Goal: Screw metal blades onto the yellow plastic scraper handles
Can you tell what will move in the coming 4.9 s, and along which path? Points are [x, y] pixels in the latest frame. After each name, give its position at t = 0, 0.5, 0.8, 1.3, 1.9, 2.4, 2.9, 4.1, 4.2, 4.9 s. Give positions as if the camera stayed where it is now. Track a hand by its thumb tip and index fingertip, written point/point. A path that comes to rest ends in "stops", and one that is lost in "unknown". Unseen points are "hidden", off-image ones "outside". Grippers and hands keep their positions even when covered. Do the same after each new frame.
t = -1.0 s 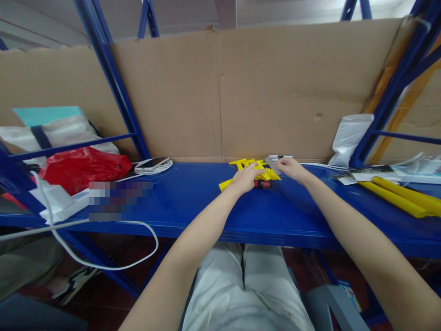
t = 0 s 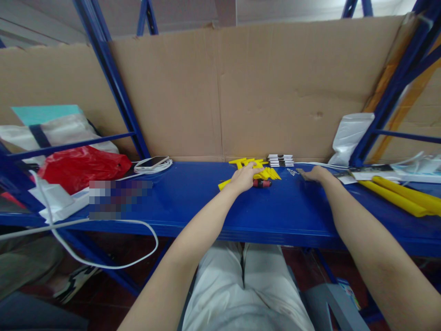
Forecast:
yellow plastic scraper handle: [239, 177] [239, 176] [240, 177] [243, 177] [252, 172] [251, 171] [252, 170] [272, 154] [275, 153] [265, 157]
small yellow clamp plate: hidden hidden hidden [267, 168] [279, 169] [274, 173] stops
left hand: [252, 176]/[263, 169] [251, 176]/[263, 169] [253, 176]/[264, 169] [251, 176]/[266, 167] [250, 175]/[262, 160] [250, 175]/[263, 161] [250, 175]/[263, 160] [255, 175]/[268, 157] [255, 174]/[270, 159] [265, 173]/[268, 165]
right hand: [296, 171]/[305, 176] [296, 171]/[305, 176] [296, 169]/[304, 171] [268, 171]/[257, 163] [281, 169]/[280, 163] [276, 170]/[275, 174] [270, 175]/[267, 172] [289, 145]/[285, 143] [293, 145]/[290, 143] [272, 152]/[269, 145]

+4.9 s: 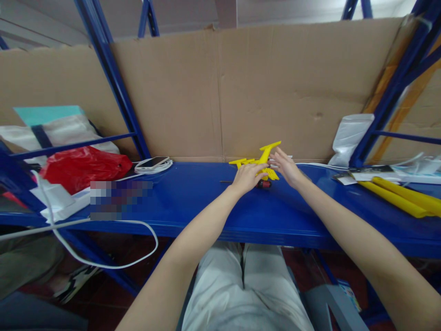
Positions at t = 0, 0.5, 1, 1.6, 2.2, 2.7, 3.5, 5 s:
yellow plastic scraper handle: [265, 157] [242, 164] [234, 168] [231, 166] [234, 167] [238, 167] [235, 165] [235, 165]
left hand: [265, 173]/[268, 166] [248, 164]/[249, 159] [235, 168]/[237, 164] [241, 173]/[239, 168] [242, 176]/[243, 171] [244, 173]/[242, 168] [241, 171]/[244, 168] [243, 171]/[247, 164]
right hand: [272, 152]/[268, 145] [265, 160]/[261, 166] [263, 168]/[261, 173] [262, 174]/[258, 174] [262, 174]/[258, 173] [261, 174]/[257, 173] [327, 170]/[335, 167] unknown

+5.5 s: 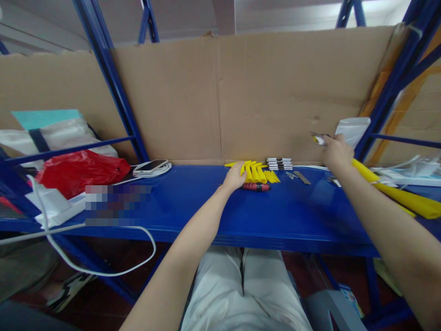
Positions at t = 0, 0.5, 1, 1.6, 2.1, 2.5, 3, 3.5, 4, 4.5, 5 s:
yellow plastic scraper handle: [357, 165] [271, 170] [269, 171] [264, 168] [253, 164] [252, 163] [251, 165] [247, 166] [235, 162] [229, 166] [230, 166]
black and white paper card: [320, 140] [261, 162] [258, 163] [254, 160] [239, 153] [236, 149] [250, 159] [246, 158] [252, 166] [293, 154] [306, 166]
left hand: [245, 171]/[247, 162] [255, 168]/[256, 166] [261, 168]/[261, 168] [253, 164]/[257, 170] [235, 156]/[241, 159] [231, 152]/[236, 154] [244, 156]/[249, 159] [236, 152]/[240, 154] [225, 153]/[232, 155] [232, 160]/[229, 160] [235, 161]/[232, 160]
right hand: [324, 147]/[321, 141] [267, 167]/[260, 158] [267, 168]/[259, 158] [263, 169]/[253, 157] [259, 171]/[254, 159] [258, 171]/[254, 160] [251, 166]/[256, 151] [257, 162]/[260, 164] [262, 152]/[269, 162] [306, 157]/[309, 154] [310, 167]/[308, 165]

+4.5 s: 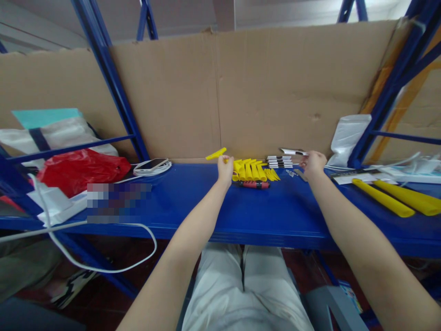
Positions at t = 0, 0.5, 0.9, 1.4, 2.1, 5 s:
yellow plastic scraper handle: [229, 164] [230, 164] [231, 165] [233, 165] [238, 176] [238, 182]
red and black screwdriver: [254, 185] [254, 185] [254, 185] [254, 185] [255, 185] [277, 154]
black and white paper card: [294, 152] [306, 164] [309, 168] [308, 168] [309, 170] hidden
left hand: [232, 158]/[229, 158] [235, 159]/[232, 158] [237, 160]/[233, 159] [235, 159]/[232, 154] [242, 166]/[243, 163] [248, 175]/[247, 172]
right hand: [306, 155]/[310, 152] [310, 165]/[308, 163] [307, 171]/[305, 165] [307, 172]/[309, 167] [266, 171]/[269, 177] [291, 138]/[291, 144]

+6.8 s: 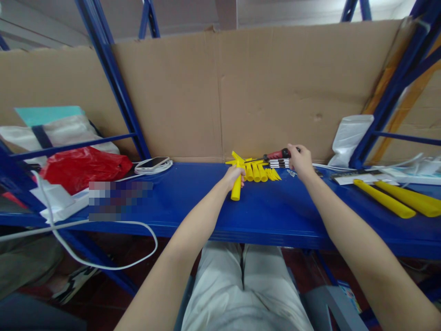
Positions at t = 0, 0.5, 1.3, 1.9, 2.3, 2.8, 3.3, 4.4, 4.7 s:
red and black screwdriver: [275, 155] [276, 154] [276, 153] [278, 154] [278, 155] [279, 155] hidden [260, 183] [260, 183]
left hand: [246, 174]/[245, 168] [245, 175]/[245, 168] [244, 175]/[245, 168] [246, 175]/[247, 170] [246, 176]/[247, 170] [246, 176]/[248, 170] [249, 176]/[251, 169] [255, 179]/[259, 171] [256, 180]/[261, 173]
right hand: [284, 141]/[288, 149] [287, 139]/[291, 148] [287, 140]/[290, 147] [291, 138]/[293, 145] [290, 139]/[292, 147] [295, 141]/[294, 148] unknown

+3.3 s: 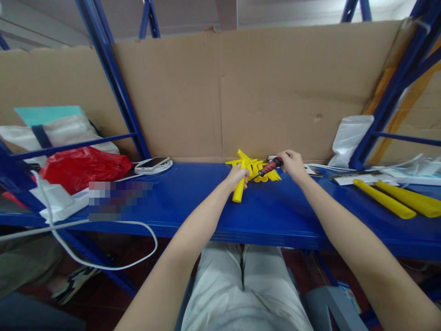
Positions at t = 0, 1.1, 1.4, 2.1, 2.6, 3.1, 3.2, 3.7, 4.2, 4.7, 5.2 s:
red and black screwdriver: hidden [260, 183] [260, 183] [260, 183] [260, 183] [260, 183] [260, 183] [260, 183] [260, 183] [258, 182] [257, 171]
thin metal blade: hidden [256, 155] [258, 154] [292, 167] [295, 170] hidden hidden hidden hidden [303, 174] hidden
left hand: [249, 176]/[251, 169] [255, 179]/[259, 171] [256, 180]/[261, 173] [254, 180]/[258, 172] [256, 180]/[259, 173] [258, 180]/[262, 171] [258, 179]/[262, 171] [257, 179]/[257, 169] [256, 177]/[255, 166] [251, 171]/[242, 160] [248, 171]/[241, 159]

